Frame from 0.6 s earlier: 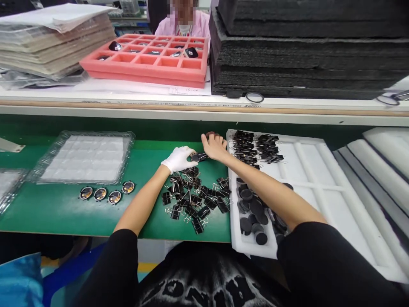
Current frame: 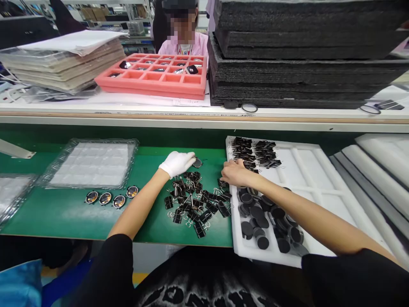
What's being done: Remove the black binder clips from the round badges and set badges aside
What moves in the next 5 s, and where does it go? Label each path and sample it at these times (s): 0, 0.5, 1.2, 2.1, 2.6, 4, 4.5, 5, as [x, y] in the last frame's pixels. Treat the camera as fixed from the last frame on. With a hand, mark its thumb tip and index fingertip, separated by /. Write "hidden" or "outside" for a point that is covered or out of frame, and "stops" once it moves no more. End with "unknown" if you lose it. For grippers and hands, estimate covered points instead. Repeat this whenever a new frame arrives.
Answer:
round badge with black disc cover: [197, 163] [194, 162] [197, 163] [202, 155] [285, 160] hidden hidden hidden
round badge with orange center: [119, 201] [119, 201] [119, 201] [119, 201] [119, 201] [111, 215] [171, 170] [187, 164]
black round disc: hidden hidden hidden hidden hidden hidden [202, 162] [187, 163]
black binder clip: [194, 161] [188, 160] [194, 162] [197, 157] [277, 159] hidden hidden hidden
black binder clip: [223, 181] [206, 165] [204, 165] [206, 155] [292, 161] hidden hidden hidden
left hand: [212, 160]/[212, 153] [208, 164]/[209, 153] [214, 167]/[213, 159] [219, 149]/[208, 166] [235, 171]/[233, 169] [145, 201]/[137, 196] [193, 170]/[190, 156] [208, 167]/[205, 149]
right hand: [237, 177]/[243, 180] [223, 146]/[224, 148] [228, 144]/[229, 147] [225, 159]/[222, 155] [309, 165]/[305, 160] unknown

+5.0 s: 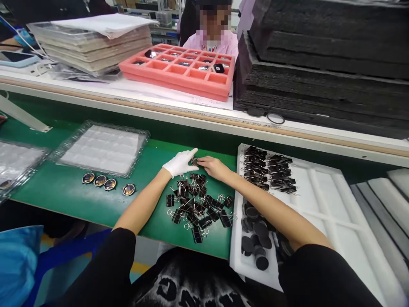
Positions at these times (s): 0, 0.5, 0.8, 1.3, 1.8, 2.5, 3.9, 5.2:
round badge with orange center: [194, 161] [193, 162] [193, 162] [198, 163] [198, 164] [205, 163] [202, 159] [205, 163]
black round disc: [194, 160] [193, 161] [193, 161] [198, 162] [198, 163] [205, 162] [202, 159] [205, 163]
black binder clip: hidden [196, 179] [197, 166] [208, 162] [208, 164] [211, 165] hidden [199, 164]
left hand: [214, 168]/[214, 149] [211, 163]/[214, 147] [212, 165]/[212, 146] [216, 168]/[218, 146] [215, 167]/[218, 147] [219, 166]/[219, 143] [215, 165]/[222, 156] [220, 170]/[218, 164]
right hand: [222, 165]/[210, 165] [211, 181]/[211, 181] [217, 162]/[213, 163] [230, 164]/[227, 166] [227, 142]/[225, 143] [232, 144]/[232, 140] [232, 162]/[236, 164] [237, 146]/[234, 145]

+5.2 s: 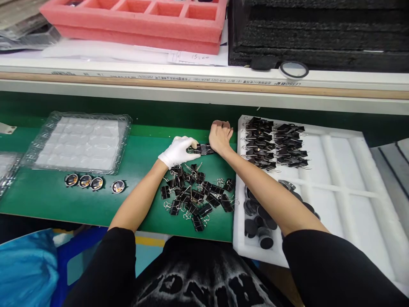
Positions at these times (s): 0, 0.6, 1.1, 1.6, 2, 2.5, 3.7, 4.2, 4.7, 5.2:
round badge with orange center: [197, 149] [192, 139] [278, 143] [282, 158] [298, 175] [298, 175] hidden hidden hidden hidden
round badge with orange center: [118, 187] [118, 187] [118, 187] [118, 187] [118, 187] [122, 193] [188, 152] [188, 151] [188, 152] [198, 155]
black round disc: hidden hidden hidden hidden [284, 183] hidden [188, 151] [189, 149] [189, 151] [198, 154]
black binder clip: [192, 150] [188, 140] [264, 140] [271, 154] hidden hidden hidden hidden hidden hidden
black binder clip: [204, 149] [198, 138] [281, 143] [286, 157] hidden hidden hidden hidden hidden hidden
left hand: [216, 154]/[213, 148] [205, 133]/[206, 142] [203, 133]/[207, 139] [204, 132]/[207, 136] [126, 165]/[126, 156] [156, 184]/[149, 176] [211, 151]/[207, 142] [210, 150]/[207, 142] [212, 154]/[209, 145] [219, 158]/[215, 149]
right hand: [232, 123]/[230, 123] [219, 127]/[217, 132] [299, 151]/[290, 144] [314, 168]/[312, 161] [306, 189]/[305, 190] unknown

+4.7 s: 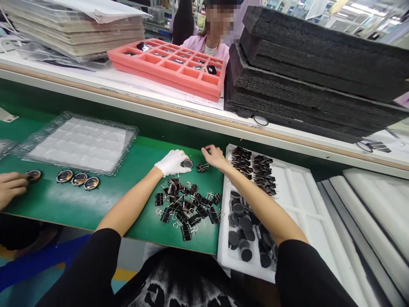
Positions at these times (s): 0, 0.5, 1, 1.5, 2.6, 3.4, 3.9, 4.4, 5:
round badge with orange center: [187, 164] [196, 167] [198, 165] hidden [190, 161] [185, 161] [191, 161] [192, 157] [208, 168]
black round disc: [187, 163] [195, 167] [196, 165] hidden [190, 161] [186, 162] hidden hidden hidden
black binder clip: [202, 168] [203, 168] [201, 166] hidden [184, 159] [180, 160] [188, 161] [188, 155] [207, 169]
black binder clip: hidden hidden hidden [196, 175] [205, 157] [193, 161] [195, 161] [196, 158] [215, 169]
left hand: [207, 169]/[205, 161] [213, 173]/[210, 165] [217, 173]/[213, 164] [207, 166]/[214, 159] [206, 170]/[203, 161] [202, 168]/[196, 160] [208, 169]/[200, 160] [207, 158]/[201, 160] [215, 158]/[212, 161]
right hand: [218, 151]/[221, 151] [224, 150]/[224, 148] [223, 149]/[224, 149] [211, 183]/[205, 181] [220, 155]/[221, 157] [204, 144]/[205, 141] [211, 145]/[209, 144] [214, 139]/[206, 147] [225, 172]/[225, 171]

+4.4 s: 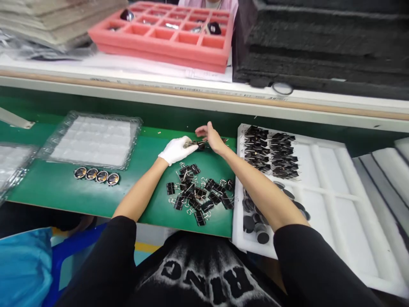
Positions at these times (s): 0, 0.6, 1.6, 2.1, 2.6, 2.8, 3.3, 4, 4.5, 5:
round badge with orange center: [197, 145] [208, 154] [250, 170] [306, 131] [299, 137] [308, 141] stops
round badge with orange center: [113, 179] [113, 179] [113, 179] [113, 179] [113, 179] [113, 179] [99, 192] [155, 168] [191, 150] [189, 153]
black round disc: hidden hidden hidden hidden hidden hidden hidden [260, 181] [223, 155] [191, 152]
black binder clip: [192, 143] [204, 153] [241, 167] [298, 130] [292, 136] [294, 137] [302, 140] stops
black binder clip: [201, 146] [215, 154] [257, 171] [316, 131] [306, 136] [314, 142] stops
black binder clip: [224, 140] [224, 140] [224, 140] [224, 140] [224, 140] [224, 140] [220, 146] [214, 161] stops
left hand: [214, 145]/[208, 147] [222, 144]/[220, 147] [265, 178]/[265, 168] [196, 155]/[194, 147] [187, 162]/[188, 158] [181, 161]/[184, 157] [144, 181]/[131, 174] [177, 172]/[170, 166] [213, 155]/[209, 146] [213, 156]/[210, 143]
right hand: [220, 123]/[213, 132] [234, 159]/[234, 157] [274, 182]/[268, 176] [335, 135]/[335, 133] [324, 138]/[329, 129] [296, 133]/[290, 130] [243, 143]/[240, 147] [275, 182]/[271, 178] [245, 156]/[239, 155] [212, 148]/[216, 143]

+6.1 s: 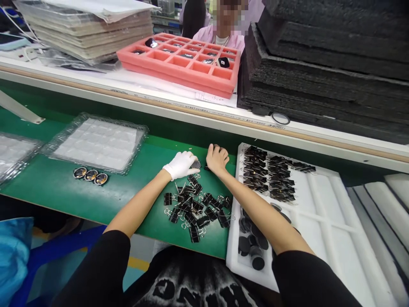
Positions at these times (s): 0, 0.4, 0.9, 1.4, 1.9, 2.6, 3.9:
round badge with orange center: [196, 165] [204, 160] [206, 160] [204, 158] [202, 152] [207, 158] [208, 162]
black round disc: [196, 165] [203, 160] [203, 158] [202, 157] [200, 150] [204, 158] [205, 164]
black binder clip: [208, 167] [210, 163] [209, 160] [205, 158] hidden hidden hidden
black binder clip: hidden hidden hidden [209, 192] [212, 160] [214, 162] [209, 165]
left hand: [215, 169]/[212, 161] [221, 168]/[221, 159] [222, 168]/[223, 160] [218, 161]/[221, 160] [212, 158]/[217, 151] [220, 163]/[215, 161] [225, 173]/[219, 165]
right hand: [229, 145]/[230, 145] [234, 147]/[233, 146] [236, 145]/[234, 145] [226, 195]/[226, 195] [233, 163]/[234, 168] [231, 143]/[231, 143] [238, 146]/[236, 146]

